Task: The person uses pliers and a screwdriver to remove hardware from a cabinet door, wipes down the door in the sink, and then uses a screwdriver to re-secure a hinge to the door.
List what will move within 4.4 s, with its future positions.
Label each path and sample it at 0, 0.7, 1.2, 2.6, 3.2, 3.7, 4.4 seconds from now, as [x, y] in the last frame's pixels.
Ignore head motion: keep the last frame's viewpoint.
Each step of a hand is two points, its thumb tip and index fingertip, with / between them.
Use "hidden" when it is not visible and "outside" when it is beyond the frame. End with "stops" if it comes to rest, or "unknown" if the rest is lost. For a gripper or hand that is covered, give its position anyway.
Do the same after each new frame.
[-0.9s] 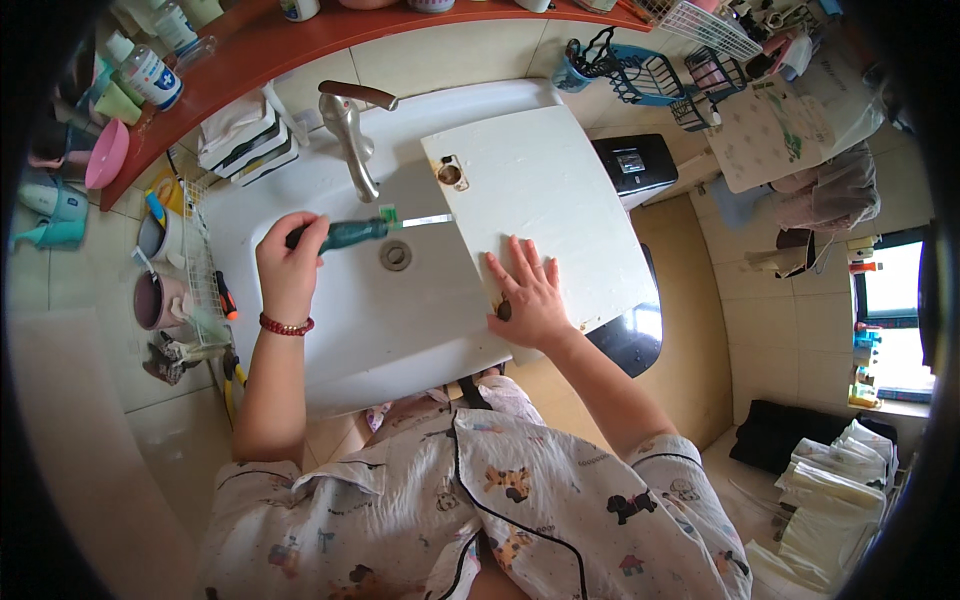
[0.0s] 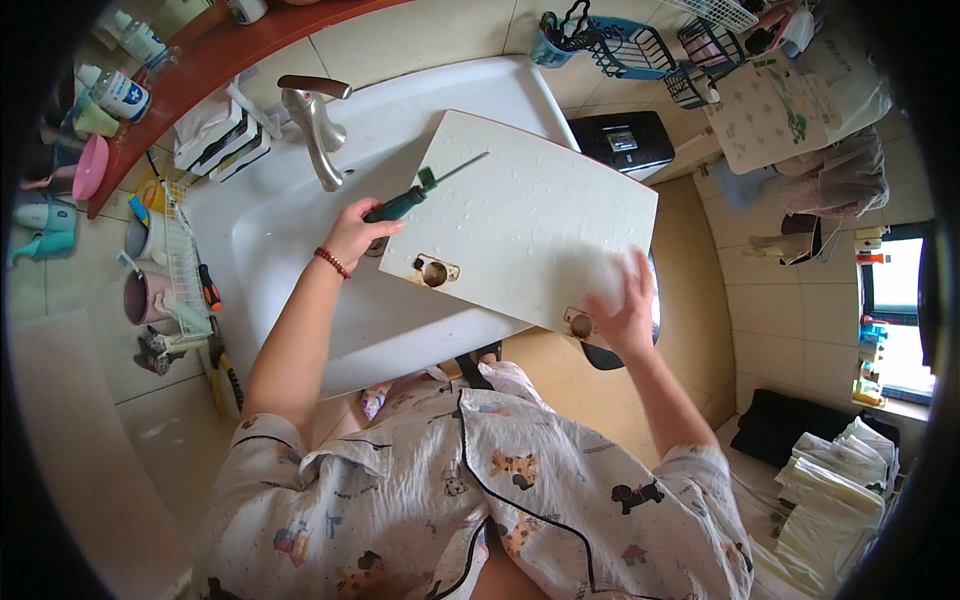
white cabinet door: [525, 225] [445, 219] [450, 233] [496, 199] stops
green-handled screwdriver: [420, 192] [415, 289] [450, 302] [521, 237] [550, 230] [531, 236] [564, 241]
left hand: [401, 225]/[393, 218] [407, 330]/[385, 317] [457, 343]/[433, 338] [492, 252]/[498, 225] [522, 236]/[533, 213] [498, 240]/[510, 219] [527, 246]/[550, 228]
right hand: [591, 299]/[616, 261] [544, 171]/[557, 157] [499, 138]/[504, 118] [551, 298]/[559, 270] stops

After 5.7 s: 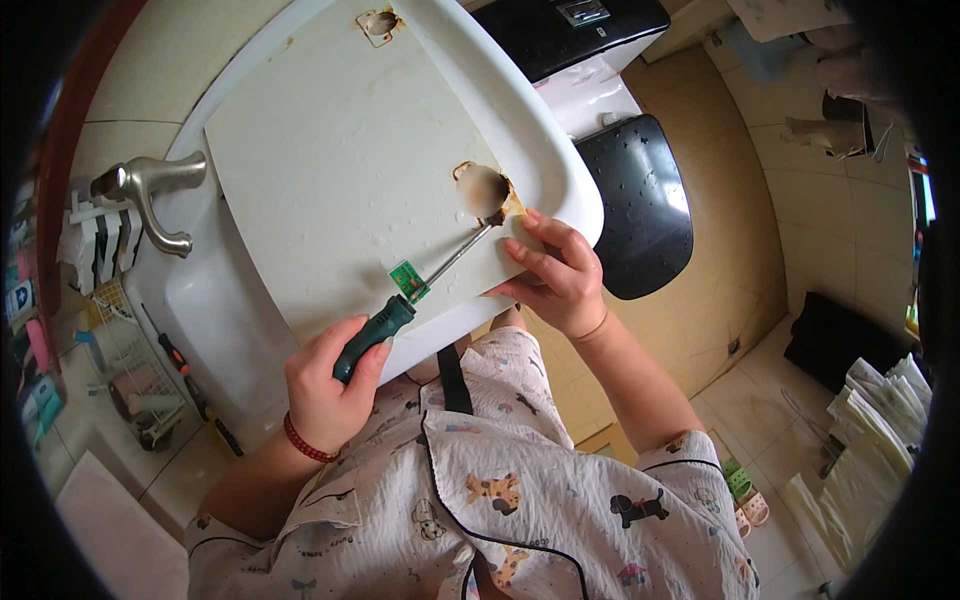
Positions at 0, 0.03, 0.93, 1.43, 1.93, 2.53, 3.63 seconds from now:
green-handled screwdriver: [405, 304] [402, 305] [411, 314] [410, 326] [457, 343] [481, 334] [456, 314]
left hand: [375, 348]/[361, 322] [372, 347]/[359, 322] [385, 362]/[371, 336] [397, 365]/[388, 348] [454, 391]/[427, 373] [493, 380]/[466, 359] [455, 356]/[442, 336]
right hand: [500, 288]/[513, 247] [500, 288]/[513, 247] [495, 295]/[513, 252] [508, 265]/[509, 220] [521, 262]/[510, 227] [513, 260]/[508, 228] [511, 252]/[501, 202]

